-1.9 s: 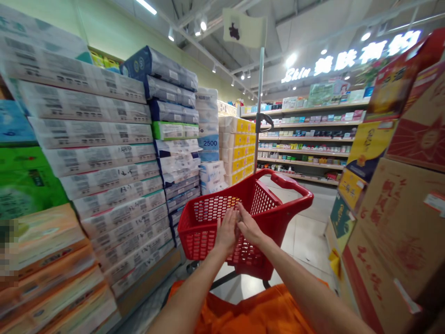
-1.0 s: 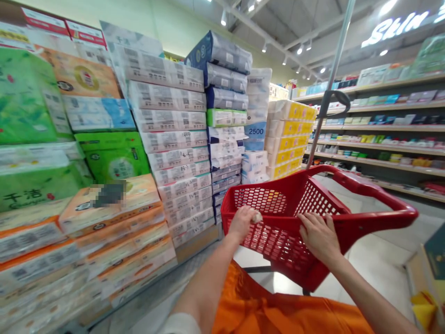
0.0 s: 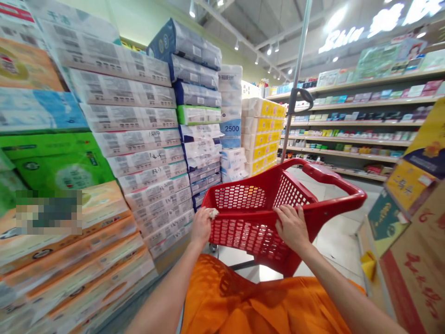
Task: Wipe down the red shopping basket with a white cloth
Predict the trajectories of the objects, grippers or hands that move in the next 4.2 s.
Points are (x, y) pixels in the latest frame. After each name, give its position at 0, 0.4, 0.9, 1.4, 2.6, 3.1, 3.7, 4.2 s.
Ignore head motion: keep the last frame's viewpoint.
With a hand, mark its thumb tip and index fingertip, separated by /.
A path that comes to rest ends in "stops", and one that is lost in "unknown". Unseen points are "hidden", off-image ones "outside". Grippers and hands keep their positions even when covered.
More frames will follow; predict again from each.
white cloth: (213, 213) (241, 216) (235, 215) (237, 216) (226, 213) (221, 211) (217, 210) (226, 211)
left hand: (213, 218)/(220, 210) (231, 217)/(238, 211) (227, 217)/(233, 210) (229, 217)/(236, 210) (222, 216)/(227, 208) (218, 215)/(222, 208) (215, 213)/(218, 208) (222, 214)/(226, 208)

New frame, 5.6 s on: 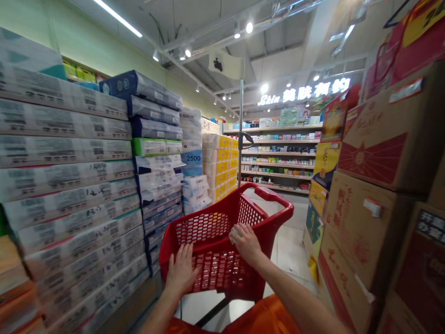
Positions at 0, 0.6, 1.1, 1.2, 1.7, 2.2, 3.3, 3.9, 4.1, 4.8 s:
red shopping cart with flag: (221, 243) (220, 243) (222, 241) (223, 241) (225, 241) (226, 241) (235, 226) stops
white cloth: (236, 232) (251, 226) (255, 224) (260, 220) (256, 222) (252, 225) (240, 251) (231, 246) (238, 243) (226, 247)
left hand: (195, 265)/(191, 246) (195, 265)/(190, 245) (197, 265)/(191, 245) (199, 264)/(192, 244) (199, 266)/(193, 245) (187, 267)/(180, 249) (220, 274)/(219, 249) (214, 264)/(220, 246) (211, 263)/(215, 242) (211, 264)/(215, 241)
right hand: (237, 239)/(232, 234) (256, 228)/(250, 224) (259, 228)/(253, 222) (263, 225)/(258, 219) (258, 228)/(251, 222) (257, 230)/(249, 223) (247, 259)/(236, 252) (237, 253)/(230, 244) (239, 249)/(233, 241) (233, 255)/(225, 246)

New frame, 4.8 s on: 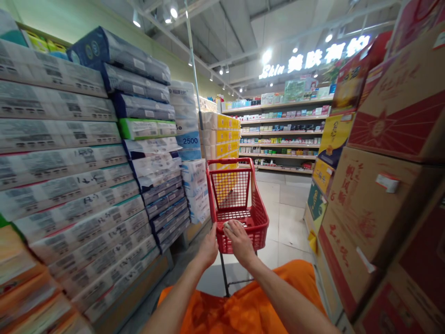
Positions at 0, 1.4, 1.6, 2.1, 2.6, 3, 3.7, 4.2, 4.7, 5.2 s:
white cloth: (227, 227) (236, 231) (226, 242) (216, 239) (223, 231) (239, 239) (245, 254) (219, 243) (225, 236) (247, 233)
left hand: (213, 243)/(217, 222) (227, 238)/(227, 225) (229, 243)/(229, 241) (207, 241)/(216, 245) (204, 262)/(203, 255) (216, 264)/(215, 254) (225, 268)/(226, 255) (205, 267)/(205, 256) (205, 264)/(206, 254) (220, 263)/(222, 254)
right hand: (235, 234)/(226, 227) (242, 231)/(238, 220) (232, 243)/(225, 232) (216, 249)/(206, 245) (221, 253)/(211, 248) (238, 259)/(228, 252) (238, 264)/(230, 258) (214, 259)/(207, 253) (224, 255)/(215, 248) (243, 253)/(233, 245)

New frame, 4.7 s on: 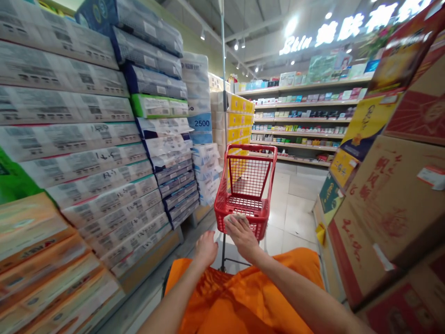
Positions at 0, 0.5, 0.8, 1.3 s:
white cloth: (234, 220) (257, 219) (260, 231) (271, 215)
left hand: (215, 244)/(215, 235) (228, 244)/(230, 236) (228, 232)/(231, 221) (229, 228)/(233, 215)
right hand: (233, 238)/(224, 230) (252, 238)/(243, 230) (260, 241)/(250, 233) (265, 220)/(257, 212)

